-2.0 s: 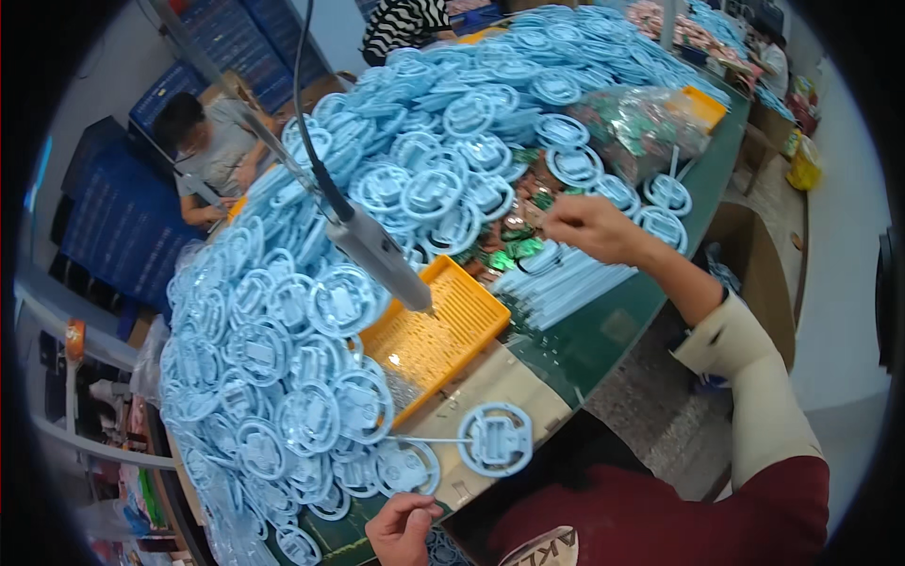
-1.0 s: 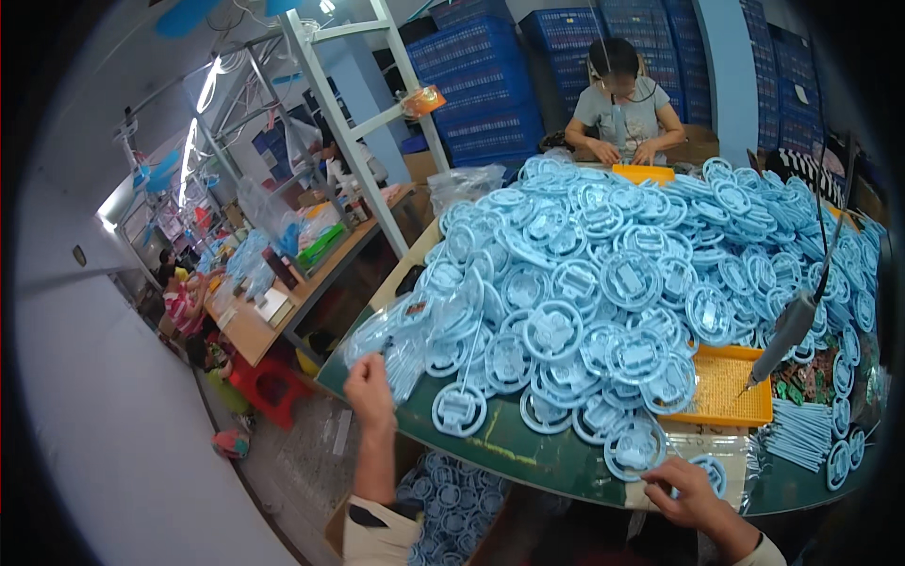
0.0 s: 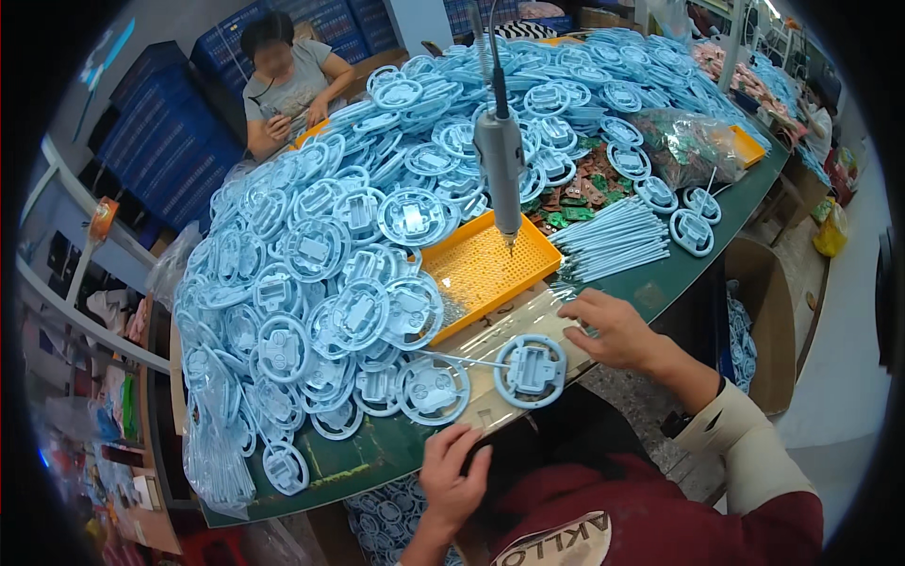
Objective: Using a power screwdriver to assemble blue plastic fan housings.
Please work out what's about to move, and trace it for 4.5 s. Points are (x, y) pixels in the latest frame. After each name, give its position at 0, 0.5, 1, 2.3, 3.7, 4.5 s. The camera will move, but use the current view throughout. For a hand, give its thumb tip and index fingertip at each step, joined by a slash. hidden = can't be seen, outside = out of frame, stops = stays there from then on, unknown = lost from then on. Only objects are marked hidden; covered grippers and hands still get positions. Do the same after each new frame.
gray power screwdriver: (501, 167) (501, 167) (463, 169) (569, 195) (461, 164) (461, 164)
blue round housing with rod: (530, 371) (529, 372) (532, 368) (537, 361) (527, 377) (557, 334)
left hand: (486, 450)/(476, 432) (524, 416)/(502, 390) (527, 418)/(505, 389) (543, 407)/(519, 347) (533, 416)/(529, 405) (486, 409)/(484, 394)
right hand: (570, 333)/(566, 316) (554, 383)/(538, 345) (455, 232)/(467, 183) (549, 257)/(548, 224) (562, 414)/(556, 403) (589, 344)/(583, 342)

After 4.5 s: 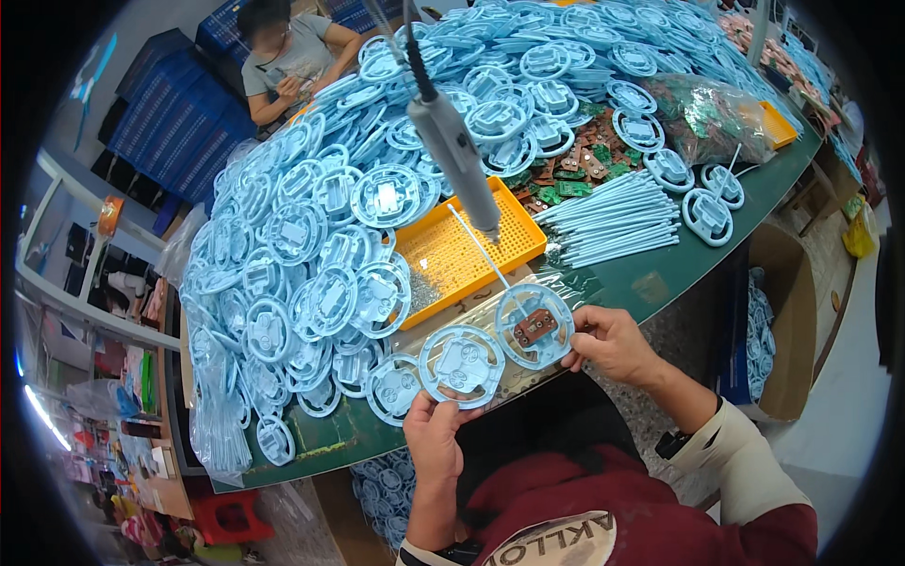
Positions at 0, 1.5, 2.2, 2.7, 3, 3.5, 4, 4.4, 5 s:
gray power screwdriver: (454, 160) (431, 175) (527, 143) (474, 175) (392, 140) stops
blue round housing with rod: (534, 325) (522, 409) (448, 426) (427, 395) (431, 391) (445, 395) (442, 395) (449, 393) (458, 391)
blue round housing cover: (461, 365) (467, 338) stops
left hand: (453, 399)/(453, 383) (489, 378)/(503, 366) (392, 397)/(407, 405) (370, 396)/(383, 395) (379, 394)/(391, 392) (404, 397)/(409, 386) (409, 392)/(425, 367) (418, 389)/(433, 367) (425, 383)/(437, 366)
right hand: (570, 339)/(565, 335) (442, 257)/(460, 175) (495, 190)/(498, 173) (479, 254)/(480, 202) (476, 347)/(471, 313) (461, 378)/(457, 356) (460, 383)/(451, 371) (460, 378)/(449, 362) (462, 377)/(453, 364)

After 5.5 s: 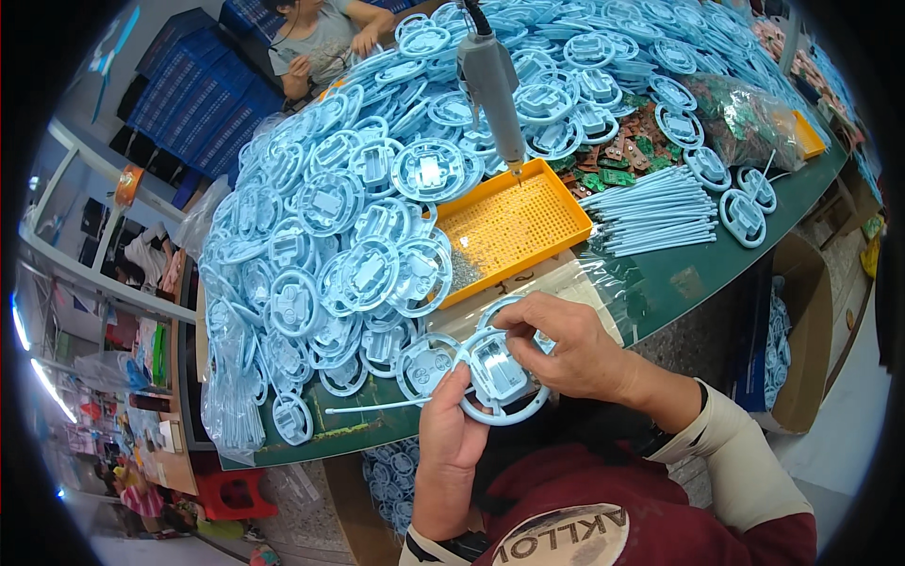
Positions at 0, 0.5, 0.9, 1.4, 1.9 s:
left hand: (460, 363)/(477, 345) (466, 363)/(473, 337) (466, 377)/(470, 347) (466, 377)/(477, 358) (489, 373)/(494, 351)
right hand: (517, 342)/(507, 322) (529, 344)/(518, 328) (537, 351)/(526, 335) (525, 363)/(516, 340) (520, 369)/(501, 355)

